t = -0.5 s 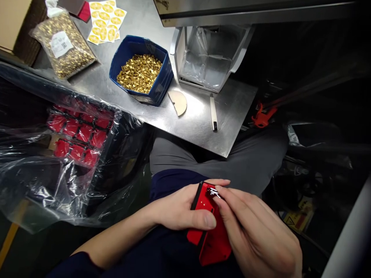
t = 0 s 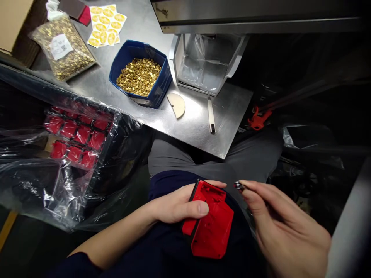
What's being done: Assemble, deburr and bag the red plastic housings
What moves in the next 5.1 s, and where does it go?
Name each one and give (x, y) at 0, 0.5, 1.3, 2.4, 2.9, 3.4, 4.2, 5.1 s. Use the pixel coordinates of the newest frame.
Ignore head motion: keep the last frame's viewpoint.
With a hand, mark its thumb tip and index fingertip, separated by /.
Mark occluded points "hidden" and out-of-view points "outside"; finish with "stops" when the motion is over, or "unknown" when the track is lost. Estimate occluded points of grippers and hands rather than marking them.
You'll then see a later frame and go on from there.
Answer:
red plastic housing with black trim: (209, 220) (196, 192) (198, 211) (200, 212) (201, 210) (192, 167) (187, 164) (185, 170)
metal nail clippers: (243, 188) (226, 147) (210, 180) (204, 178) (236, 150) (210, 139) stops
left hand: (211, 208)/(226, 186) (181, 169)/(213, 181) (192, 181)/(209, 198) (194, 178)/(210, 199) (193, 181)/(218, 197) (202, 185)/(187, 145) (189, 170)/(184, 145) (168, 180)/(187, 147)
right hand: (246, 194)/(243, 183) (222, 148)/(222, 144) (212, 185)/(206, 180) (213, 183)/(212, 191) (229, 154)/(235, 151) (207, 142)/(210, 136) (199, 161)/(194, 150) (186, 202)/(177, 178)

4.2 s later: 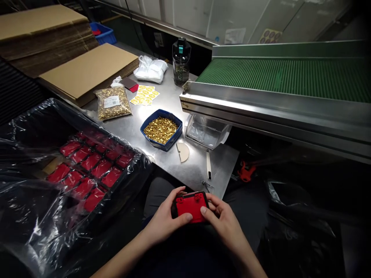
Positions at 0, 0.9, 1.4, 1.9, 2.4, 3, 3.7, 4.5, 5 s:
red plastic housing with black trim: (190, 208) (191, 214) (193, 213) (184, 227) (171, 229) (182, 204) (177, 231) (172, 244) (175, 238)
beige half-round felt pad: (183, 152) (183, 152) (183, 152) (183, 152) (181, 149) (195, 221) (202, 226) (208, 253) (198, 252)
left hand: (192, 215)/(188, 189) (180, 220)/(190, 192) (185, 219)/(197, 214) (169, 217)/(191, 215) (157, 203)/(186, 212) (179, 224)/(177, 182) (177, 217)/(189, 207) (171, 215)/(174, 213) (170, 205)/(183, 203)
right hand: (201, 207)/(196, 196) (190, 245)/(187, 219) (190, 246)/(189, 220) (196, 206)/(185, 209) (178, 151)/(182, 146) (196, 213)/(189, 208) (202, 235)/(200, 232) (206, 262)/(202, 246) (203, 260)/(195, 250)

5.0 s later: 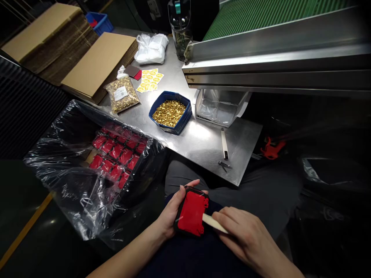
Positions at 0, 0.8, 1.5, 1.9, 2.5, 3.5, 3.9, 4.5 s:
red plastic housing with black trim: (192, 212) (196, 219) (200, 220) (198, 219) (194, 214) (200, 222) (203, 218) (200, 216)
beige half-round felt pad: (216, 225) (207, 233) (200, 235) (201, 219) (223, 228) (210, 238) (195, 238) (204, 228)
left hand: (184, 183)/(198, 182) (192, 189)/(205, 191) (201, 190)/(209, 194) (200, 189)/(209, 194) (191, 184)/(205, 190) (203, 191)/(212, 199) (208, 191)/(217, 201) (199, 187)/(212, 199)
right hand: (221, 232)/(212, 223) (212, 241)/(204, 234) (210, 243)/(204, 237) (209, 234)/(206, 233) (225, 232)/(219, 225) (219, 245)/(214, 244) (218, 243)/(207, 244) (217, 238)/(216, 241)

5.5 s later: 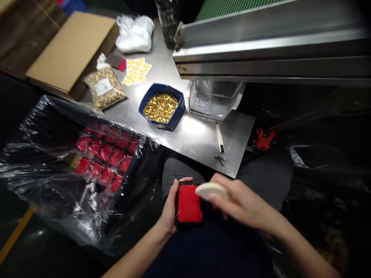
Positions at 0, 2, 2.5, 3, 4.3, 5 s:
red plastic housing with black trim: (189, 203) (170, 188) (172, 195) (192, 200) (198, 150) (194, 143)
beige half-round felt pad: (211, 191) (208, 127) stops
orange air blow gun: (264, 140) hidden hidden (217, 183) (260, 138) (266, 139)
left hand: (178, 179)/(191, 180) (159, 174)/(177, 174) (161, 187)/(169, 178) (195, 229)/(199, 181) (198, 134)/(196, 134) (189, 151)/(181, 132)

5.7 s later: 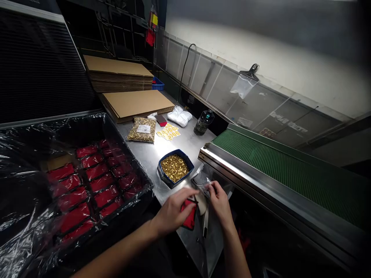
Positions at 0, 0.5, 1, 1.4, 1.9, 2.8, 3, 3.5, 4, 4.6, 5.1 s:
red plastic housing with black trim: (188, 215) (188, 215) (188, 215) (188, 215) (188, 215) (194, 221) (186, 234) (170, 256) (183, 245) (190, 246) (186, 257)
small clear plastic bag: (203, 184) (227, 260) outside (221, 274) outside (167, 236) (167, 237) (173, 243) (180, 235) (189, 244) (187, 254)
left hand: (196, 206)/(201, 194) (238, 255)/(232, 237) (227, 266)/(225, 267) (215, 275)/(219, 266) outside (164, 232)/(149, 248) (168, 229)/(159, 248) (171, 239)/(167, 245) (178, 247)/(180, 246) (186, 262)/(186, 265) outside
right hand: (208, 183)/(206, 187) (246, 248)/(237, 253) outside (226, 273)/outside (218, 266)/outside (193, 228)/(200, 215) (190, 248)/(196, 235) (173, 271)/(171, 252) (180, 255)/(185, 249) (199, 255)/(196, 245) (200, 252)/(194, 248)

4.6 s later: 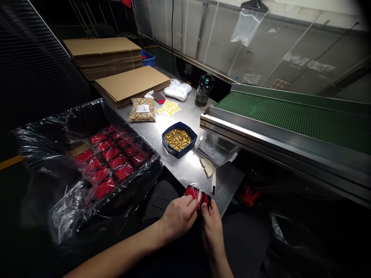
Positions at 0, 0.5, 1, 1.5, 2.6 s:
red plastic housing with black trim: (198, 198) (195, 206) (182, 226) (180, 232) (183, 235)
small clear plastic bag: (197, 196) (195, 202) (181, 228) (183, 231) (186, 234)
left hand: (195, 208)/(195, 210) (200, 221)/(198, 225) (187, 224)/(192, 212) (187, 238)/(194, 223) (190, 219)/(193, 227)
right hand: (205, 202)/(203, 197) (206, 200)/(202, 199) (193, 231)/(190, 234) (203, 211)/(201, 217) (193, 236)/(200, 204)

